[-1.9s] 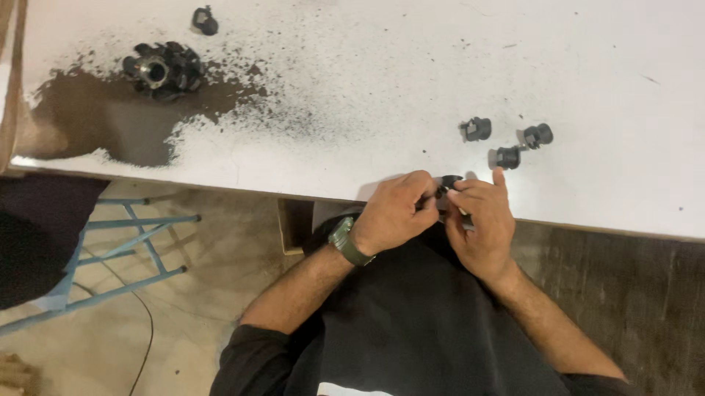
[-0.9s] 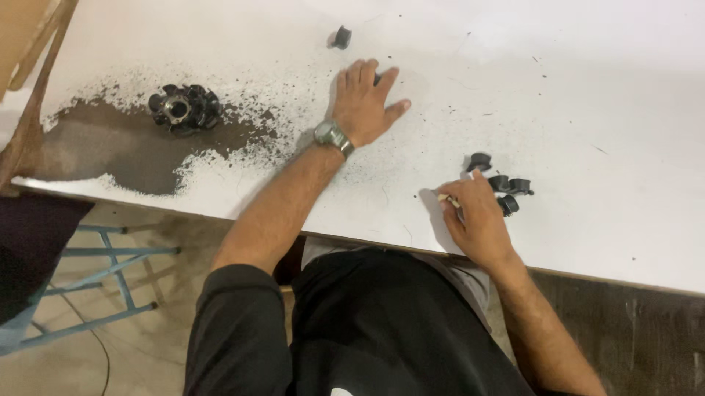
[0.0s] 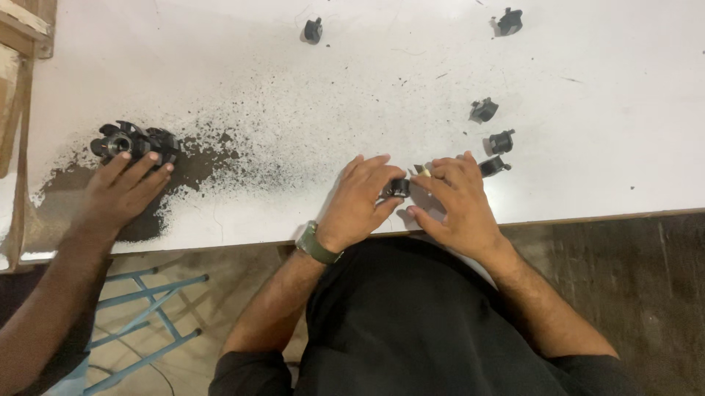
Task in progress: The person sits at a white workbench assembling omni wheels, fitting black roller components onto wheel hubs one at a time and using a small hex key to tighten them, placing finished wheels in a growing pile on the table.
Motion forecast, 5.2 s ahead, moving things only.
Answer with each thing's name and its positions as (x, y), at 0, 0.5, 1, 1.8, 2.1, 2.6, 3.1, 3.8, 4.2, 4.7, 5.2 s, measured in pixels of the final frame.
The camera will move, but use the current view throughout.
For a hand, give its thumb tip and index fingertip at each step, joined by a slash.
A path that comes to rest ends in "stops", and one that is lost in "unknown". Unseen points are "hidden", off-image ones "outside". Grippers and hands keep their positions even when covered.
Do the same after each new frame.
small blade tool with tan handle: (423, 172) (425, 186) (420, 221) (420, 222) (421, 233) (423, 223) (419, 222) (420, 226) (420, 226) (419, 233) (436, 198)
small black roller piece: (398, 188) (406, 200) stops
left hand: (398, 201)/(400, 173) (395, 213)/(397, 203) (393, 216)/(392, 209) (395, 214)/(393, 209) (393, 215)/(393, 211) (391, 219)/(389, 212) (395, 219)/(390, 209) (398, 219)/(399, 217) (394, 217)/(397, 212) (392, 217)/(392, 217) (380, 209)/(380, 200)
right hand: (413, 211)/(414, 183) (412, 216)/(418, 193) (416, 224)/(417, 211) (416, 224)/(416, 216) (412, 226)/(410, 223) (417, 221)/(418, 214) (414, 221)/(414, 214) (412, 224)/(414, 215) (413, 225)/(415, 218) (415, 224)/(415, 225) (440, 209)/(425, 204)

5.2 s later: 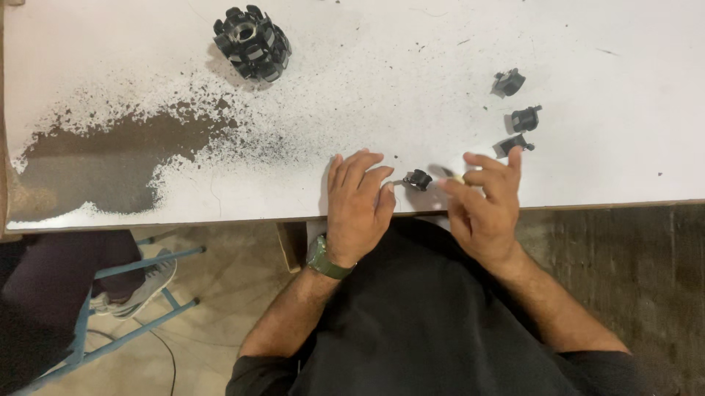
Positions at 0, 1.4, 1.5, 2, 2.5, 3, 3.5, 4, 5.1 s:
small blade tool with tan handle: (453, 177) (438, 170) (438, 172) (441, 171) (437, 203) (443, 213) (447, 201) (468, 161) (447, 165)
small black roller piece: (418, 179) (422, 186) (421, 190) (423, 188) (425, 188) (426, 187) (432, 178) (513, 108) (513, 108)
small black roller piece: hidden outside outside hidden hidden hidden hidden outside (426, 180)
left hand: (390, 187)/(390, 177) (410, 193)/(416, 188) (412, 193)/(413, 187) (405, 189)/(404, 186) (414, 193)/(407, 189) (415, 198)/(408, 193) (418, 189)/(413, 185) outside (411, 196)/(411, 187)
right hand: (455, 189)/(441, 183) (422, 205)/(432, 179) (423, 208)/(430, 183) (428, 204)/(434, 182) (431, 207)/(437, 194) (431, 204)/(433, 197) (439, 197)/(439, 189) (472, 174)/(470, 167) (425, 198)/(438, 174)

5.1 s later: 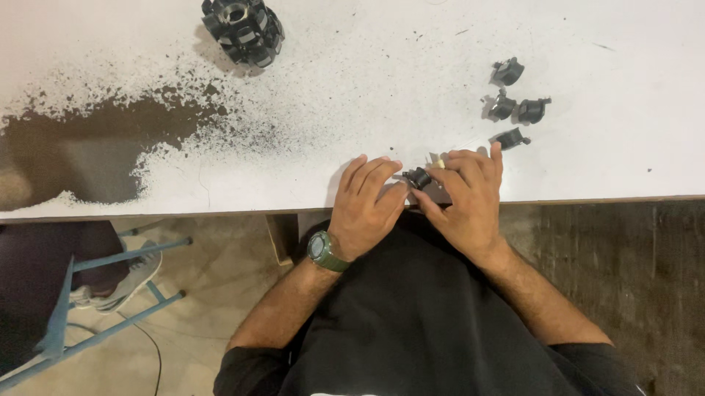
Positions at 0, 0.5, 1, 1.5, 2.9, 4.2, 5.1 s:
small blade tool with tan handle: (437, 162) (479, 225) (434, 203) (432, 206) (439, 166) (433, 209) (452, 158)
small black roller piece: (418, 177) (421, 178) (422, 181) (425, 180) (427, 185) (427, 188) hidden
left hand: (402, 192)/(403, 183) (409, 196)/(409, 188) (407, 198)/(409, 193) (410, 193)/(413, 189) (413, 183)/(411, 176) (410, 194)/(400, 192) (408, 176)/(405, 172)
right hand: (416, 194)/(428, 170) (471, 229)/(502, 231) (429, 206)/(433, 199) (426, 207)/(432, 202) (424, 198)/(431, 174) (425, 208)/(430, 199) (467, 164)/(463, 153)

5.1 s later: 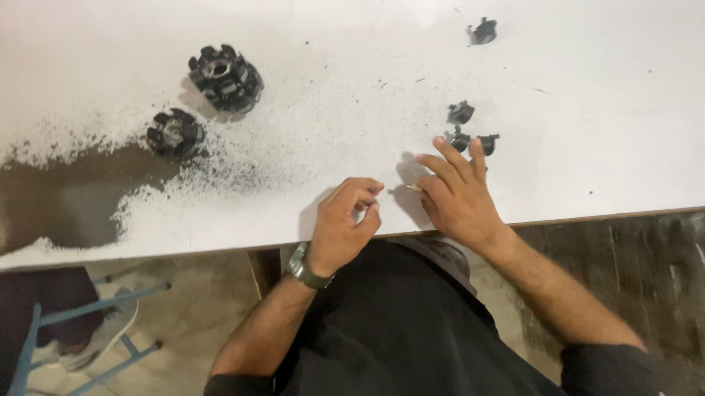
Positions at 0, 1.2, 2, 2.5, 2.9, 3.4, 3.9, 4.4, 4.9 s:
small blade tool with tan handle: (414, 188) (408, 223) (451, 211) (418, 209) (418, 211) (418, 208) (422, 207) (418, 207) (426, 202)
black spoked wheel hub: (220, 70) (246, 100) (393, 205) (395, 200) stops
left hand: (375, 206)/(372, 203) (243, 97)/(202, 82) (401, 233)/(397, 160) (395, 205)/(393, 194) (393, 206)/(391, 193) (399, 205)/(396, 196) (398, 202)/(393, 195) (396, 201)/(391, 195) (393, 190)/(396, 181)
right hand: (428, 192)/(422, 183) (409, 229)/(406, 230) (445, 220)/(464, 207) (414, 213)/(422, 203) (413, 212)/(418, 201) (413, 208)/(414, 199) (415, 206)/(419, 197) (411, 206)/(412, 198) (420, 198)/(426, 190)

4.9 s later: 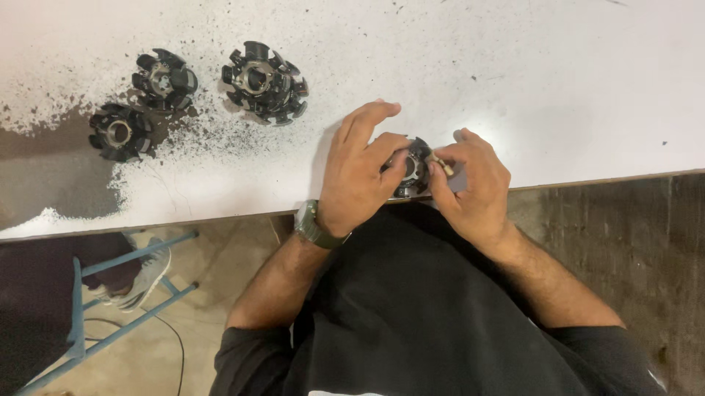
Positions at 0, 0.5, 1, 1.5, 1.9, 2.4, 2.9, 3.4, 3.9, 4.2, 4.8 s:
small blade tool with tan handle: (442, 165) (438, 172) (430, 173) (425, 177) (440, 168) (438, 169) (492, 123) (446, 142) (458, 146) (441, 153) (428, 163)
black spoked wheel hub: (407, 167) (409, 169) (405, 170) (406, 170) (408, 173) (412, 174) (455, 131) (528, 80) stops
black spoked wheel hub: (260, 79) (260, 79) (260, 79) (260, 79) (260, 79) (260, 79) (260, 79) (355, 139) (387, 157) (385, 160) (393, 160)
left hand: (403, 153)/(405, 143) (398, 155)/(400, 143) (392, 165)/(392, 156) (390, 170)/(391, 159) (383, 168)/(385, 144) (397, 161)/(396, 150) (280, 120)/(202, 64) (374, 183)/(345, 85) (421, 179)/(388, 158) (361, 156)/(351, 152) (395, 161)/(389, 153)
right hand: (434, 161)/(442, 151) (427, 171)/(434, 164) (419, 170)/(423, 162) (418, 170)/(417, 165) (435, 168)/(442, 159) (431, 167)/(436, 158) (483, 124)/(490, 119) (454, 153)/(459, 145) (458, 152)/(468, 139) (441, 157)/(447, 146) (425, 167)/(430, 155)

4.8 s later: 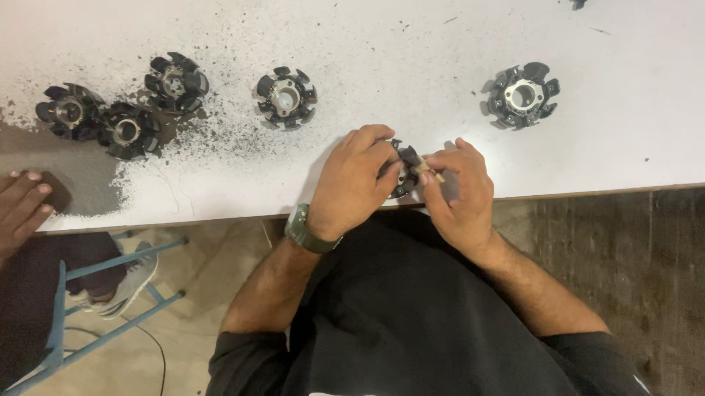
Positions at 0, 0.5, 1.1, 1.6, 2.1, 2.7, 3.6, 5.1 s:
small blade tool with tan handle: (430, 171) (427, 181) (422, 182) (419, 180) (425, 181) (439, 173) (428, 172) (415, 180)
left hand: (399, 167)/(393, 160) (397, 181)/(393, 170) (393, 175)/(394, 168) (401, 177)/(396, 168) (399, 174)/(391, 170) (369, 167)/(357, 155) (383, 165)/(384, 154) (387, 183)/(387, 164)
right hand: (427, 174)/(432, 163) (420, 183)/(423, 170) (415, 180)/(416, 170) (412, 179)/(413, 168) (416, 180)/(418, 169) (429, 172)/(437, 162) (418, 172)/(424, 163) (410, 178)/(407, 172)

